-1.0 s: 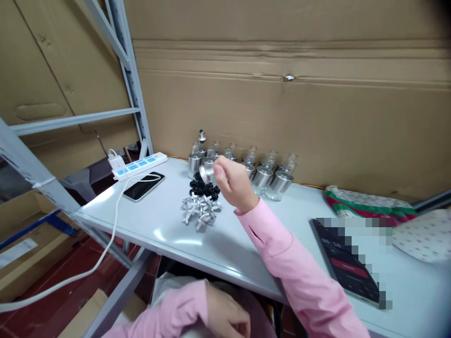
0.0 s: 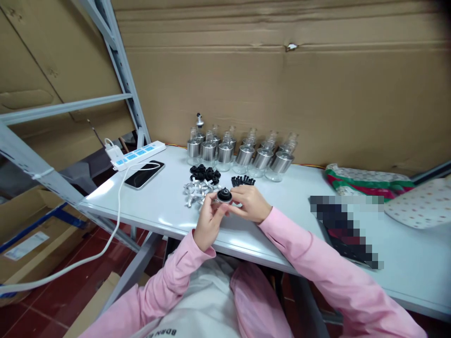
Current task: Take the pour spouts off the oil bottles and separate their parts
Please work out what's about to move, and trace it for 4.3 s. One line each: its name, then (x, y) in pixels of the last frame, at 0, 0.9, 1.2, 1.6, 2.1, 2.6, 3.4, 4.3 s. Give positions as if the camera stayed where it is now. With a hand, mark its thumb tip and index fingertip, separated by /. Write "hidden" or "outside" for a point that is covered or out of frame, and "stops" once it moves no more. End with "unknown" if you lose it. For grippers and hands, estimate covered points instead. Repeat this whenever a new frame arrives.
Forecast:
silver metal pour spout: (224, 200) (225, 201) (233, 201) (225, 194) (221, 195) (219, 197) (199, 182) (203, 183)
black ribbed rubber stopper: (224, 194) (232, 202) (240, 200) (230, 194) (228, 196) (223, 197) (209, 180) (208, 166)
left hand: (227, 202)/(224, 198) (227, 188)/(214, 206) (232, 195)/(217, 208) (226, 188)/(219, 201) (225, 198)/(214, 204) (221, 188)/(206, 205) (196, 182)/(191, 187) (204, 183)/(201, 182)
right hand: (223, 205)/(230, 206) (229, 214)/(225, 200) (237, 199)/(242, 209) (230, 188)/(240, 204) (226, 186)/(234, 202) (223, 190)/(230, 202) (206, 177)/(208, 184) (213, 167)/(202, 161)

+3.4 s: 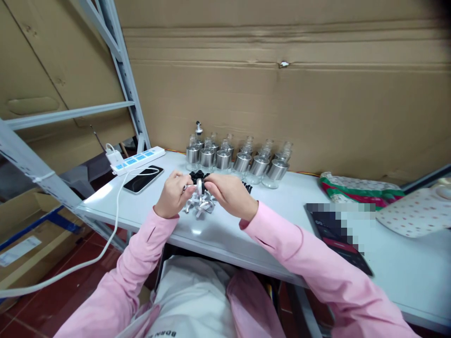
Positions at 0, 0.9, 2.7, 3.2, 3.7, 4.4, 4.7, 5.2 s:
black ribbed rubber stopper: (206, 187) (207, 173) hidden hidden hidden hidden hidden hidden
glass oil bottle with steel sleeve: (199, 146) (199, 146) (195, 142) (212, 147) (238, 220) (240, 226) (229, 224) (228, 223)
silver metal pour spout: (199, 129) (199, 129) (194, 123) (216, 107) (259, 175) (245, 176) (244, 179) (246, 180)
black ribbed rubber stopper: (199, 133) (199, 133) hidden hidden (258, 183) (244, 185) (240, 187) (241, 188)
black spout flip cap: (198, 123) (198, 123) (194, 116) (217, 90) (268, 162) (240, 168) (254, 168) (246, 169)
left hand: (194, 188)/(189, 193) (202, 189)/(200, 188) (199, 127)/(197, 128) (222, 122)/(217, 113) (253, 174)/(272, 186) (243, 171)/(256, 188) (240, 166)/(249, 194) (245, 176)/(251, 192)
right hand: (203, 183)/(205, 191) (211, 174)/(201, 168) (268, 167)/(266, 152) (238, 202)/(265, 177) (232, 248)/(220, 214) (253, 232)/(221, 224) (231, 232)/(214, 227) (222, 227)/(214, 226)

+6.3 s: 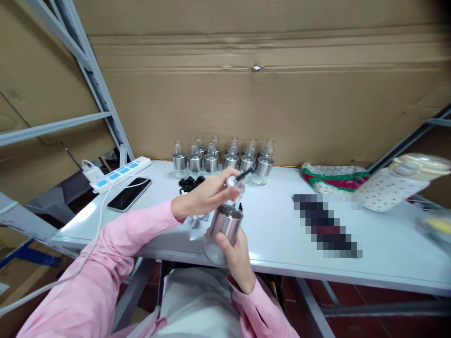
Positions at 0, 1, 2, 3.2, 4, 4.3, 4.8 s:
glass oil bottle with steel sleeve: (225, 225) (170, 162) (185, 163) (186, 154) stops
silver metal pour spout: (232, 181) (164, 134) (186, 142) (215, 190) (210, 190) (207, 186) (207, 186)
black ribbed rubber stopper: hidden (162, 139) hidden (209, 196) (204, 195) (201, 191) (202, 190)
black spout flip cap: (244, 175) (166, 126) (190, 135) (221, 185) (227, 178) (231, 175) (228, 187)
left hand: (238, 189)/(239, 184) (170, 135)/(161, 133) (191, 144)/(187, 142) (222, 204)/(209, 195) (214, 202)/(208, 192) (210, 196)/(205, 188) (211, 195)/(206, 186)
right hand: (217, 232)/(215, 219) (231, 222)/(228, 215) (226, 220)/(223, 214) (217, 197)/(216, 185) (234, 182)/(228, 183) (236, 175)/(232, 175) (232, 189)/(231, 193)

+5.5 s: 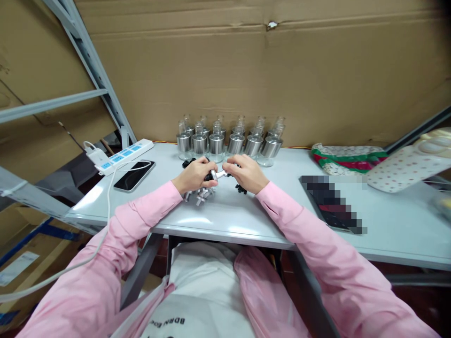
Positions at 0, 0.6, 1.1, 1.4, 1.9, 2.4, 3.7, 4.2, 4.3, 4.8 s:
silver metal pour spout: (218, 175) (217, 169) (218, 168) (220, 169) (229, 167) (217, 158) (219, 166) stops
black ribbed rubber stopper: (209, 177) (210, 171) hidden hidden hidden (212, 164) (215, 171) stops
small black spout tip insert: (225, 173) (226, 169) (229, 168) (232, 166) (235, 164) (236, 156) (237, 182) (238, 181) stops
left hand: (217, 186)/(216, 174) (216, 173)/(217, 167) (219, 172)/(221, 162) (221, 177)/(220, 166) (226, 185)/(230, 170) (216, 170)/(214, 160) (220, 177)/(219, 167) stops
right hand: (227, 168)/(222, 170) (227, 168)/(223, 170) (229, 169)/(228, 172) (230, 167)/(231, 174) (239, 162)/(237, 171) (239, 159)/(235, 158) (241, 177)/(234, 182) (240, 180)/(237, 181) (240, 179)/(238, 180) (242, 179)/(240, 179)

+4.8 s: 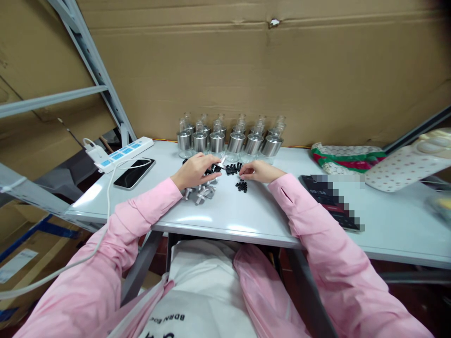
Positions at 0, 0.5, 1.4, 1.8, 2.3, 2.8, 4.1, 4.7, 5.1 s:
silver metal pour spout: (220, 164) (221, 164) (221, 165) (221, 165) (221, 165) (222, 165) (226, 170) (225, 174) (227, 181)
black ribbed rubber stopper: (216, 169) (216, 169) (217, 170) (216, 169) (217, 169) (217, 169) (218, 170) (219, 174) (221, 181)
left hand: (220, 174)/(220, 165) (221, 174)/(219, 165) (220, 175)/(220, 165) (221, 175)/(220, 165) (221, 175)/(220, 165) (221, 175)/(220, 166) (217, 173)/(225, 165) (219, 177)/(219, 173) (222, 189)/(217, 179)
right hand: (242, 178)/(240, 177) (245, 176)/(241, 175) (243, 179)/(241, 178) (241, 181)/(240, 179) (245, 197)/(236, 184) (243, 195)/(235, 186) (227, 171)/(224, 169) (225, 173)/(228, 182) (229, 182)/(228, 191)

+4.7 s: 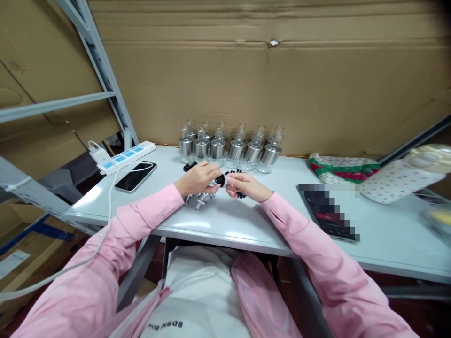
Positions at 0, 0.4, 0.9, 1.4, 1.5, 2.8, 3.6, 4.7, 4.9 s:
silver metal pour spout: (225, 180) (227, 188) (223, 190) (222, 179) (222, 176) (220, 173) (206, 181) hidden hidden
black ribbed rubber stopper: (220, 180) (222, 187) (220, 187) (217, 178) (216, 176) (186, 164) (187, 164) hidden hidden
left hand: (219, 183)/(220, 179) (222, 195)/(218, 185) (220, 191)/(218, 184) (215, 179)/(210, 177) (215, 176)/(209, 178) (188, 160)/(190, 161) (190, 162)/(191, 158) (198, 153)/(183, 137) (196, 154)/(182, 139)
right hand: (226, 179)/(228, 189) (229, 189)/(228, 197) (224, 188)/(230, 199) (220, 184)/(225, 188) (220, 182)/(223, 183) (225, 180)/(225, 178) (202, 184)/(201, 179) (235, 151)/(247, 129) (263, 141)/(292, 133)

